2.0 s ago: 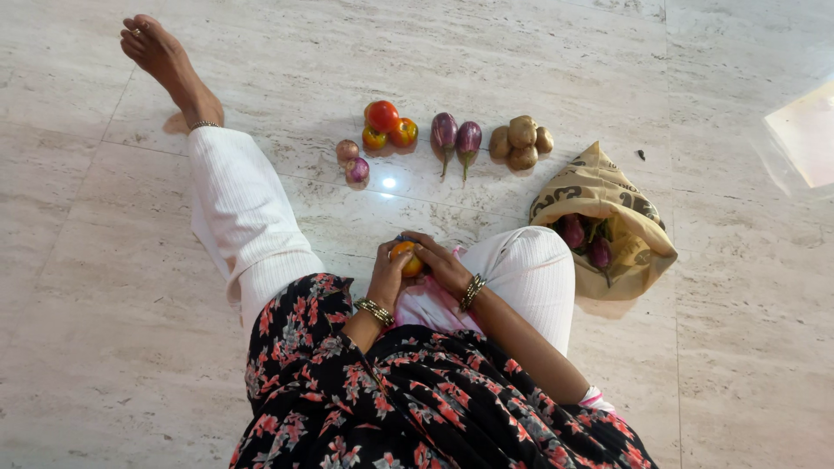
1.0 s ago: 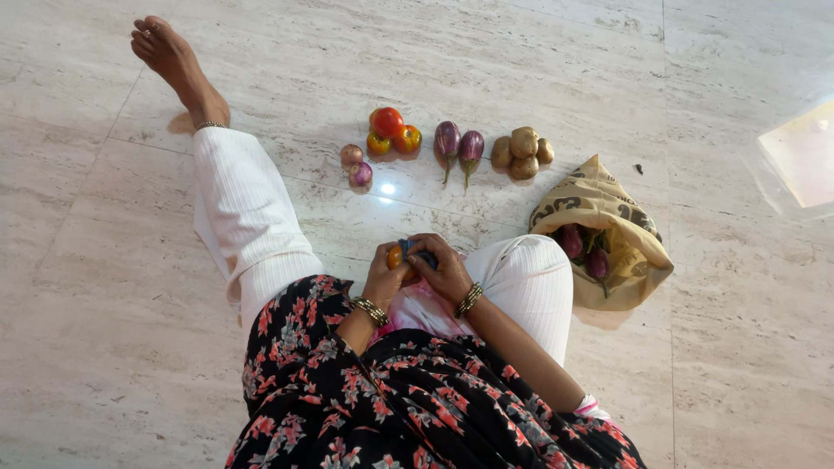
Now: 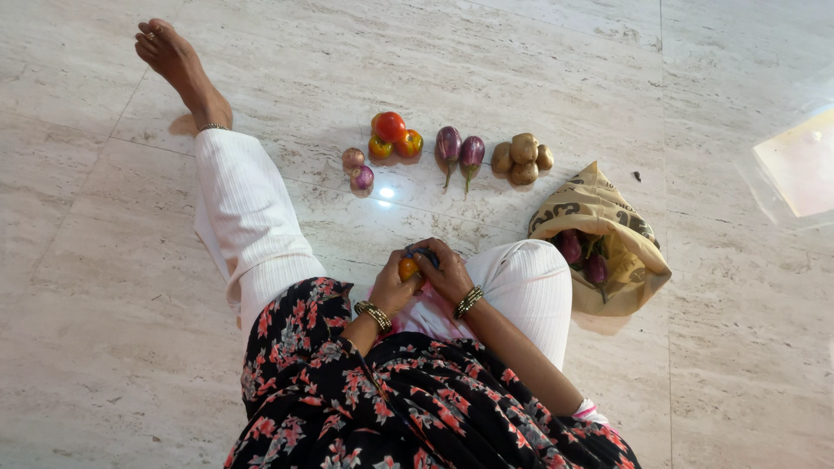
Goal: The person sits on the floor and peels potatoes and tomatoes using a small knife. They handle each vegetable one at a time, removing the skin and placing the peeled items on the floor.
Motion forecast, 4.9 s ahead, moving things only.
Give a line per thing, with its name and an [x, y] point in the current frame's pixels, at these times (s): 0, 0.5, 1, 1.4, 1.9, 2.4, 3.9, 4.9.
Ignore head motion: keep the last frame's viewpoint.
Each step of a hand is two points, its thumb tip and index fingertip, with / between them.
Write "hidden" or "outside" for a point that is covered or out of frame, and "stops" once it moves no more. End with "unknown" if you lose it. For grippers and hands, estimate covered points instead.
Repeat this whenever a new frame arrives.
yellow-orange tomato: [409, 270] [408, 269] [407, 269] [405, 267] [404, 265] [394, 255] [407, 266] [410, 270]
left hand: [421, 274]/[414, 254] [416, 270]/[410, 252] [412, 268]/[405, 249] [412, 272]/[405, 249] [411, 270]/[400, 251] [398, 257]/[386, 240] [415, 264]/[406, 250] [420, 266]/[412, 254]
right hand: [417, 257]/[417, 248] [419, 254]/[417, 248] [419, 255]/[416, 247] [418, 257]/[417, 249] [418, 254]/[418, 247] [421, 253]/[418, 247] [416, 259]/[401, 243] [418, 258]/[402, 245]

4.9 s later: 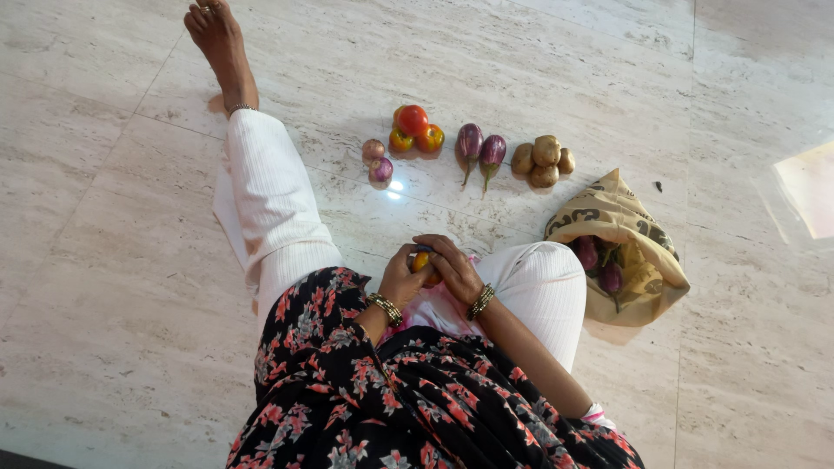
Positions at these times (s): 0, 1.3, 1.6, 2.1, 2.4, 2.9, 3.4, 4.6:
small knife with a blue handle: [422, 249] [428, 241] [421, 252] [418, 255] [427, 253] [442, 250] [456, 246] [431, 253]
left hand: [433, 263]/[425, 250] [420, 249]/[409, 236] [428, 262]/[421, 248] [432, 264]/[424, 249] [425, 261]/[420, 244] [436, 269]/[428, 251] [430, 270]/[422, 250] [430, 263]/[427, 252]
right hand: [433, 255]/[417, 241] [436, 252]/[425, 231] [431, 255]/[418, 241] [429, 256]/[416, 242] [433, 248]/[423, 237] [432, 245]/[423, 243] [455, 247]/[448, 240] [427, 255]/[426, 243]

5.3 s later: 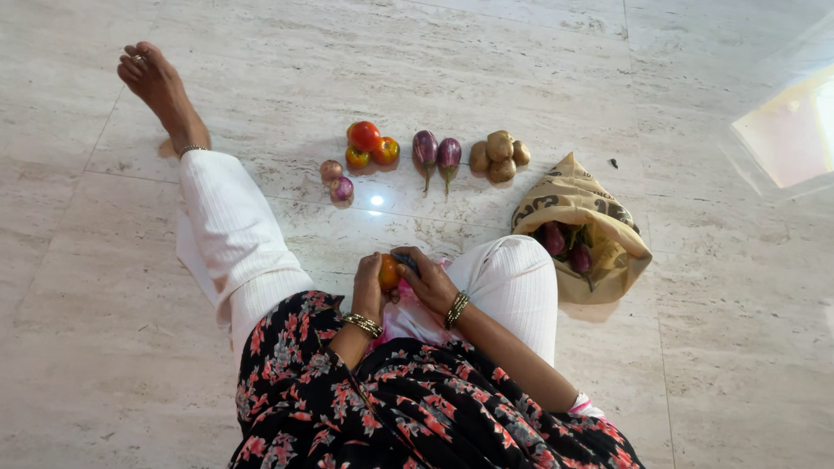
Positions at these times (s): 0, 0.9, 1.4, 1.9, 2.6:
yellow-orange tomato: [387, 272] [360, 221] [338, 222] [317, 188] [314, 184]
small knife with a blue handle: [404, 261] [427, 226] [438, 208] [428, 219] [432, 215]
left hand: [375, 252]/[384, 257] [379, 225]/[360, 215] [359, 219]/[335, 213] [335, 183]/[305, 182] [330, 192]/[292, 185]

